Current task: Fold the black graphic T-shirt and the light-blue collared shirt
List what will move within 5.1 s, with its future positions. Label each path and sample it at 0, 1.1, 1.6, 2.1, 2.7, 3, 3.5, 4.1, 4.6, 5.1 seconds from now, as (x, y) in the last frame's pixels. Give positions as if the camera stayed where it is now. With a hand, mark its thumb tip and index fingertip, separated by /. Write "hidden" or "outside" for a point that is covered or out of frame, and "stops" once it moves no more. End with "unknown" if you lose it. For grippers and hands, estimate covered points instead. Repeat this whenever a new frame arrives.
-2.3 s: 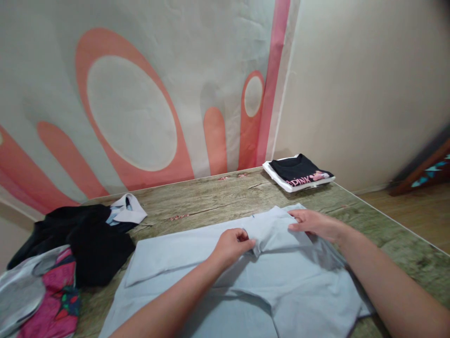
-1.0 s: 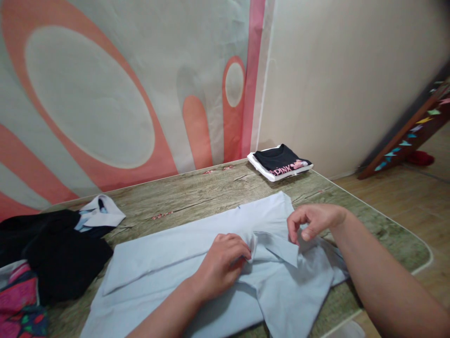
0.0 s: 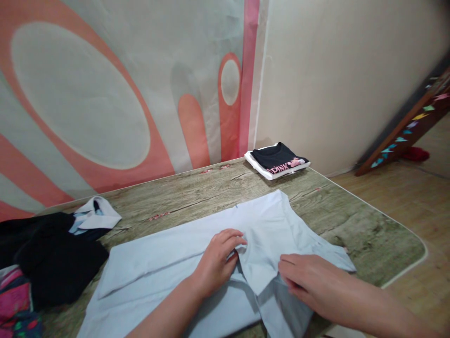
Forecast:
left hand: (234, 255)/(250, 247) (232, 237)/(236, 230) (237, 239)/(241, 241) (233, 233)/(237, 232) (232, 240)/(239, 241) (233, 241)/(241, 242) (242, 246)/(247, 247) (255, 290)/(263, 297) (240, 250)/(248, 246) (242, 255)/(247, 232)
right hand: (295, 289)/(294, 295) (299, 225)/(301, 225) (306, 249)/(297, 253) (296, 231)/(289, 233) (271, 248)/(270, 243) (278, 226)/(277, 228) (310, 240)/(306, 241) (324, 256)/(324, 257) (329, 261)/(334, 270) (312, 262)/(296, 262)

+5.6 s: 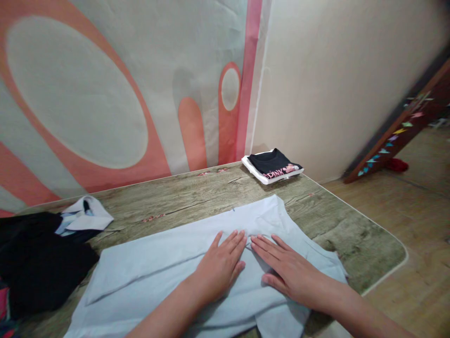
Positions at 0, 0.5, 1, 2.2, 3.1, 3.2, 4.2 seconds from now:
left hand: (241, 264)/(251, 240) (236, 245)/(239, 233) (240, 243)/(245, 232) (241, 234)/(246, 226) (238, 237)/(245, 226) (239, 236)/(246, 229) (240, 218)/(242, 204)
right hand: (268, 279)/(251, 248) (268, 228)/(259, 221) (265, 229)/(261, 226) (279, 222)/(277, 219) (298, 250)/(282, 243) (302, 252)/(284, 246) (285, 252)/(271, 234)

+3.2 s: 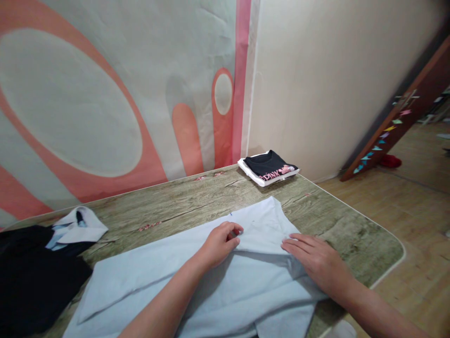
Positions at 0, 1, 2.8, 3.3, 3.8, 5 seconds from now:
light-blue shirt: (202, 275) (204, 277) (203, 282) (202, 286) (207, 291) (204, 299)
left hand: (237, 242)/(243, 234) (237, 224)/(239, 208) unknown
right hand: (301, 255)/(283, 250) (283, 256)/(269, 238) (311, 329)/(303, 327) (293, 288)/(291, 292) (268, 229)/(262, 227) (270, 236)/(266, 235)

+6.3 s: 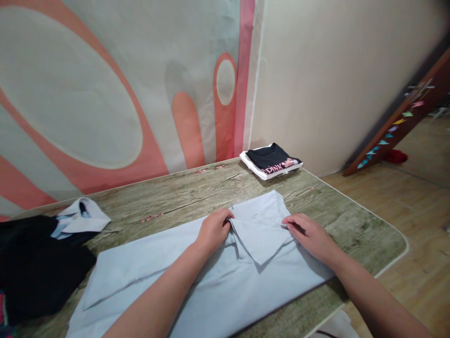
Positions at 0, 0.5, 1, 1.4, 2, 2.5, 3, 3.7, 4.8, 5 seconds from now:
light-blue shirt: (206, 269) (205, 268) (203, 267) (204, 268) (205, 268) (204, 270) (208, 268) (179, 269) (188, 239) (192, 241)
left hand: (226, 224)/(234, 222) (225, 222)/(231, 219) (220, 223)/(225, 223) (221, 224)/(225, 223) (253, 241)/(263, 230) (268, 270)/(267, 232) (170, 220)/(173, 214) (125, 273)/(124, 264) (186, 223)/(185, 208) (183, 225)/(179, 212)
right hand: (289, 226)/(284, 226) (290, 227)/(284, 223) (289, 226)/(284, 222) (288, 231)/(285, 233) (288, 234)/(278, 231) (284, 233)/(275, 226) (287, 206)/(279, 204) (229, 191)/(230, 185) (207, 201)/(208, 188) (202, 196)/(199, 187)

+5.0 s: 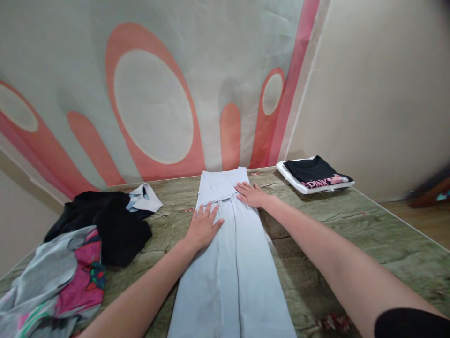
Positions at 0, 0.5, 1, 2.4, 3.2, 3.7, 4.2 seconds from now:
light-blue shirt: (226, 237) (226, 239) (227, 246) (228, 241) (229, 245) (230, 250) (230, 256)
left hand: (221, 220)/(217, 207) (215, 314)/(221, 269) (218, 284)/(227, 258) (227, 285)/(229, 253) outside/(231, 327) unknown
right hand: (238, 197)/(235, 188) (265, 311)/(246, 272) (265, 272)/(249, 261) (253, 289)/(241, 258) outside/(262, 320) outside outside

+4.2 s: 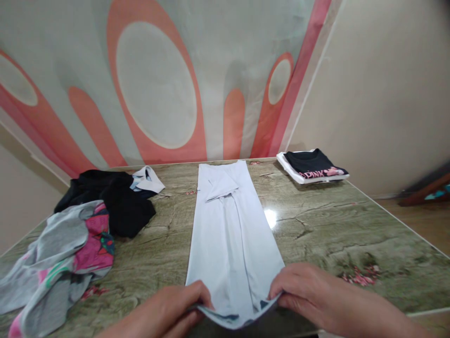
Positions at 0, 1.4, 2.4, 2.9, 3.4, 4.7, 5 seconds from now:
light-blue shirt: (229, 228) (230, 220) (231, 229) (232, 224) (230, 218) stops
left hand: (200, 314)/(211, 310) (215, 253)/(222, 237) outside (216, 278)/(220, 274) (206, 233)/(207, 223) (197, 271)/(187, 283) (192, 235)/(186, 243)
right hand: (283, 302)/(273, 307) (264, 249)/(260, 241) (293, 335)/(271, 325) (274, 271)/(267, 270) (261, 228)/(254, 221) (287, 265)/(293, 271) (285, 229)/(287, 233)

